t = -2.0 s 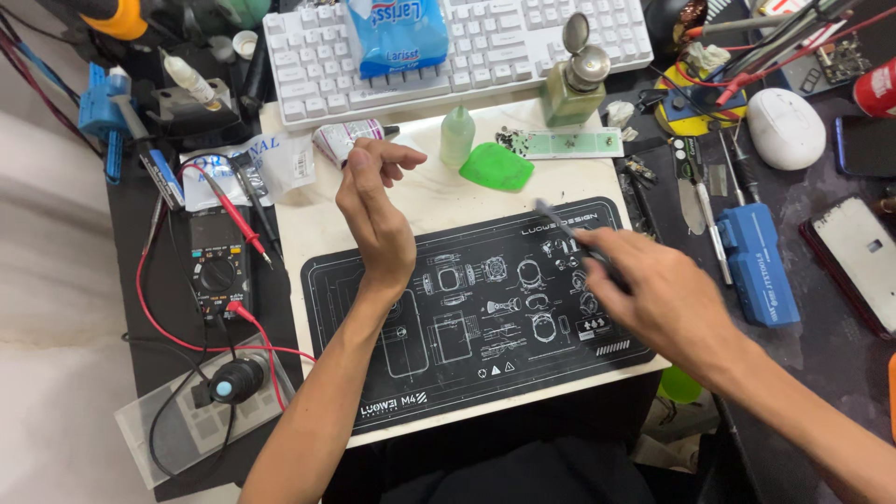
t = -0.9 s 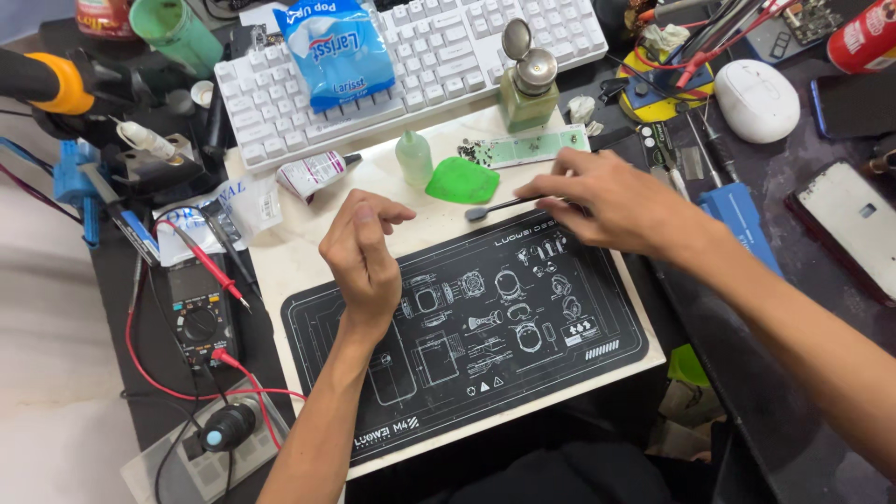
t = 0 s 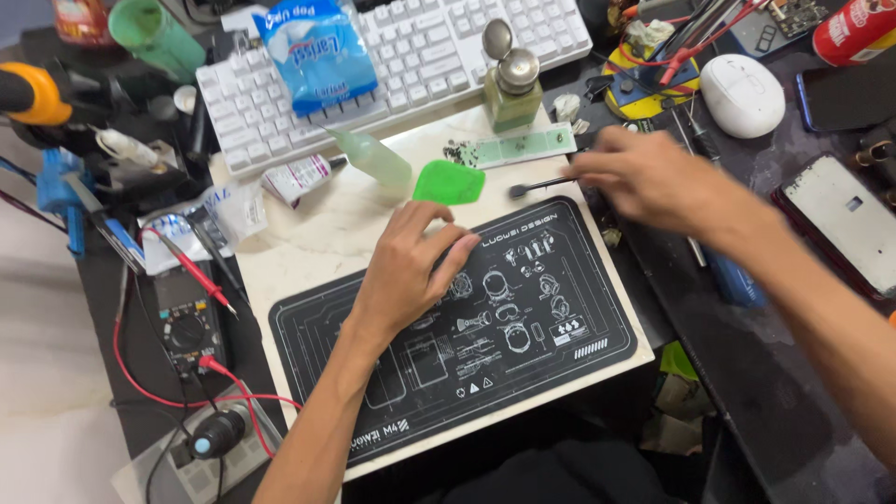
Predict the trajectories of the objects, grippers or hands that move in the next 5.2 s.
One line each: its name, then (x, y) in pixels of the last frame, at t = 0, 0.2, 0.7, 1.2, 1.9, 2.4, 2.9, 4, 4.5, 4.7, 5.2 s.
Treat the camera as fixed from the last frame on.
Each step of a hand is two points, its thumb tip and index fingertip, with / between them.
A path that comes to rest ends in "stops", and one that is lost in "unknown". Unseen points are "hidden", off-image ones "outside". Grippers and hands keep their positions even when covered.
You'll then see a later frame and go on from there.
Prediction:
small black brush: (563, 181) (614, 173) (594, 194) (553, 223) (573, 265) (551, 303) (577, 318) (670, 245) (655, 249) (554, 314) (631, 248)
translucent pale green squeeze bottle: (375, 158) (341, 177) (347, 199) (377, 134) (381, 145) stops
left hand: (471, 243)/(461, 237) (450, 220)/(442, 209) (375, 190)/(369, 186) (402, 146)/(401, 135) (487, 209)/(475, 209) (494, 217)/(482, 216) (492, 216)/(479, 216) stops
right hand: (588, 187)/(567, 174) (646, 182)/(623, 166) (614, 207)/(597, 188) (573, 237)/(563, 220) (582, 284)/(572, 263) (576, 323)/(563, 300) (609, 335)/(586, 303) (678, 266)/(690, 240) (661, 274)/(666, 246) (575, 342)/(564, 306) (626, 268)/(629, 249)

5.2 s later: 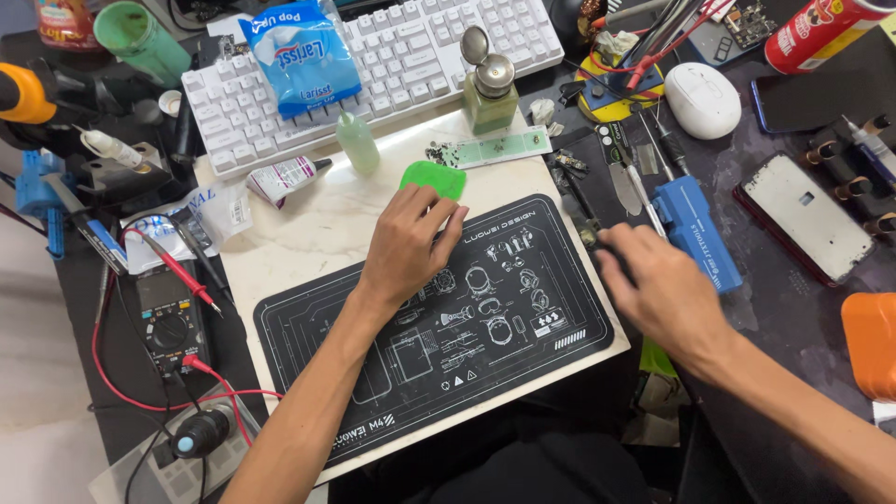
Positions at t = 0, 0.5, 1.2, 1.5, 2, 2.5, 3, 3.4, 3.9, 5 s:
small black brush: (598, 239) (585, 230) (600, 220) (580, 227) (567, 253) (571, 259) (547, 287) (581, 282) (567, 307) (601, 305)
left hand: (460, 214)/(451, 211) (460, 213)/(452, 210) (457, 212)/(453, 193) (460, 213)/(453, 180) (456, 207)/(452, 179) (428, 193)/(440, 183) (427, 194)/(440, 187) (430, 198)/(441, 193) (432, 199)/(443, 193) (440, 201)/(445, 201)
right hand: (595, 258)/(597, 240) (582, 248)/(585, 228) (599, 238)/(606, 222) (581, 242)/(584, 224) (562, 265)/(561, 245) (573, 274)/(576, 258) (559, 308)/(555, 284) (588, 302)/(581, 275) (587, 316)/(577, 289) (627, 320)/(614, 293)

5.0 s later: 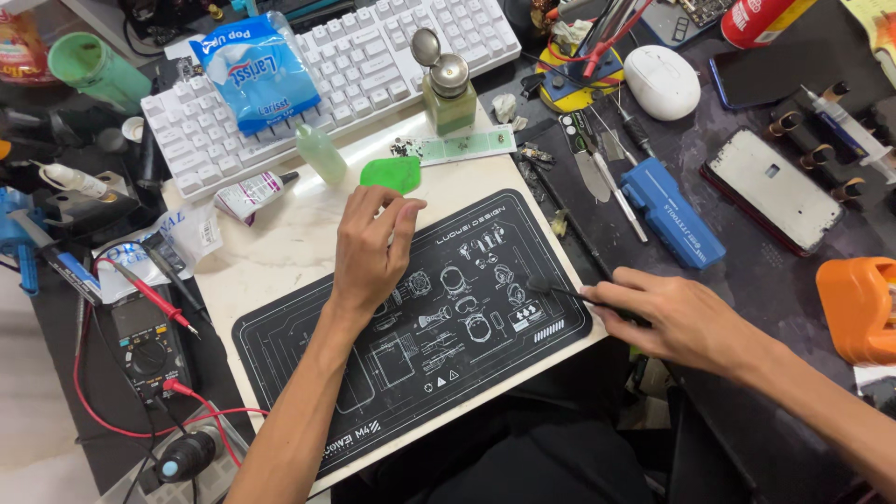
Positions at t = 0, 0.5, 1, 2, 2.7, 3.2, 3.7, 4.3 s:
small black brush: (581, 298) (441, 394) (546, 257) (506, 329) (574, 309) (453, 416) (408, 405) (439, 320)
left hand: (413, 206)/(419, 205) (264, 181)/(357, 185) (365, 337)/(378, 292) (372, 291)/(363, 235) (429, 380)/(428, 318) (346, 315)/(354, 279) (314, 332)/(323, 296) (311, 374)/(317, 328)
right hand: (607, 312)/(592, 286) (472, 416)/(446, 386) (543, 269)/(543, 249) (526, 353)/(502, 327) (576, 351)/(559, 322) (484, 425)/(460, 401) (451, 425)/(425, 396) (447, 332)/(431, 312)

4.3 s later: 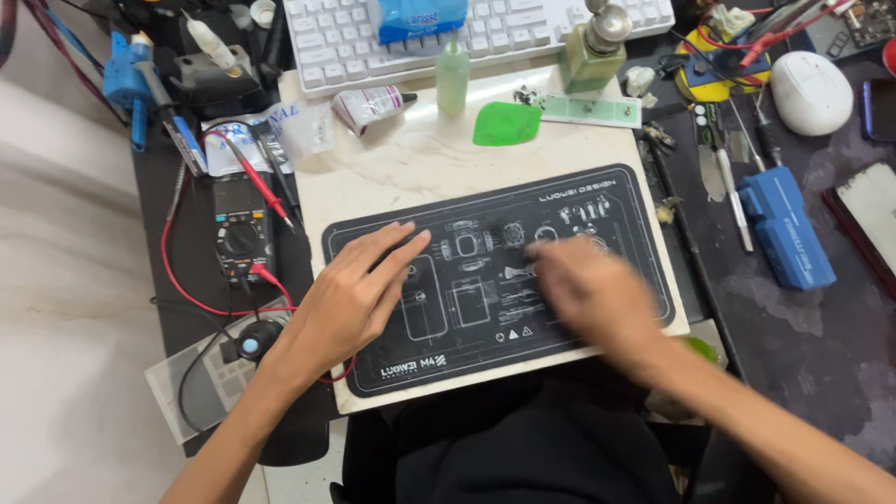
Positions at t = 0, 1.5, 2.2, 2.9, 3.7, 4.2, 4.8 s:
small black brush: (538, 262) (688, 220) (556, 319) (602, 255) (480, 309) (402, 325) (644, 231)
left hand: (405, 282)/(424, 238) (471, 326)/(469, 262) (492, 336)/(500, 270) (378, 286)/(390, 237) (288, 309)/(326, 239) (284, 312)/(325, 245) (356, 306)/(375, 257)
right hand: (544, 276)/(531, 252) (684, 235)/(699, 221) (582, 343)/(565, 306) (597, 270)/(593, 251) (491, 324)/(482, 312) (421, 336)/(411, 318) (634, 241)/(637, 228)

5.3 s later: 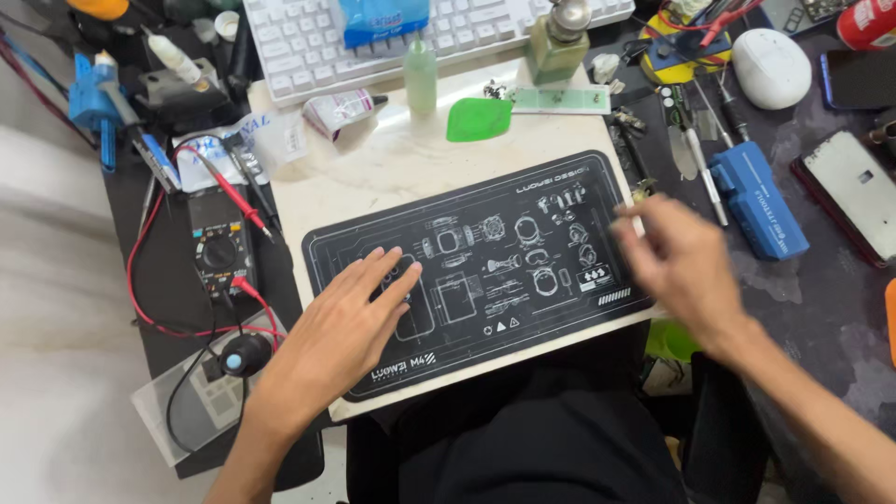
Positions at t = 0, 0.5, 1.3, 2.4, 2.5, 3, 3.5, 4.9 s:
small black brush: (620, 220) (645, 218) (617, 239) (672, 289) (633, 322) (651, 327) (600, 261) (396, 295)
left hand: (404, 313)/(414, 267) (414, 314)/(416, 271) (412, 306)/(414, 269) (418, 302)/(415, 268) (421, 300)/(413, 267) (429, 298)/(409, 268) (427, 298)/(413, 272) (282, 298)/(285, 250)
right hand: (616, 232)/(620, 216) (645, 242)/(648, 226) (612, 248)/(614, 228) (662, 313)/(660, 290) (663, 335)/(655, 309) (656, 337)/(652, 312) (601, 273)/(594, 262) (414, 309)/(394, 287)

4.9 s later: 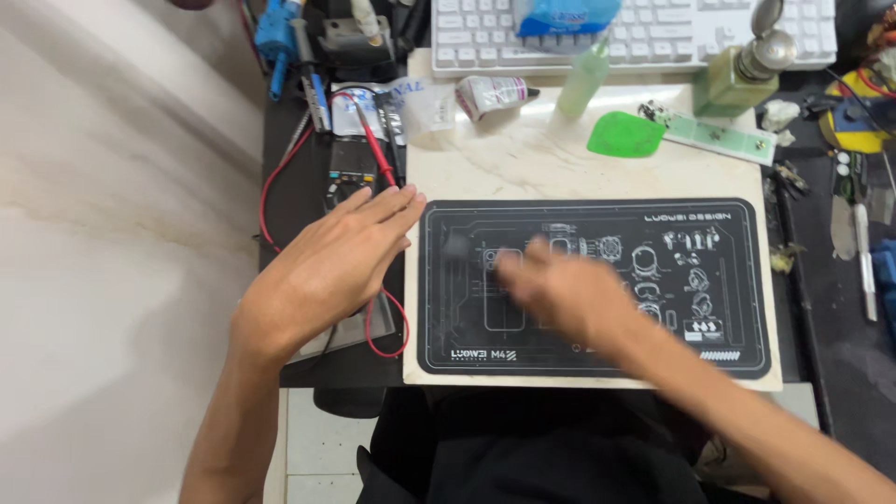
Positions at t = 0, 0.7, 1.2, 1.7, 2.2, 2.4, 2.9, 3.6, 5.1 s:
small black brush: (498, 270) (519, 228) (461, 368) (524, 243) (489, 396) (606, 255) (629, 349) (597, 448) (606, 353)
left hand: (406, 242)/(418, 196) (373, 241)/(415, 193) (384, 251)/(434, 202) (401, 262)/(436, 222) (412, 259)/(429, 224) (411, 264)/(424, 229) (425, 257)/(434, 209) (530, 291)/(556, 256) (538, 298)/(550, 228)
right hand: (513, 289)/(498, 262) (523, 270)/(519, 256) (500, 351)/(485, 332) (525, 291)/(519, 276) (522, 404)/(509, 394) (596, 299)/(594, 306) (655, 368)/(648, 366) (640, 457)/(623, 421) (633, 385)/(619, 367)

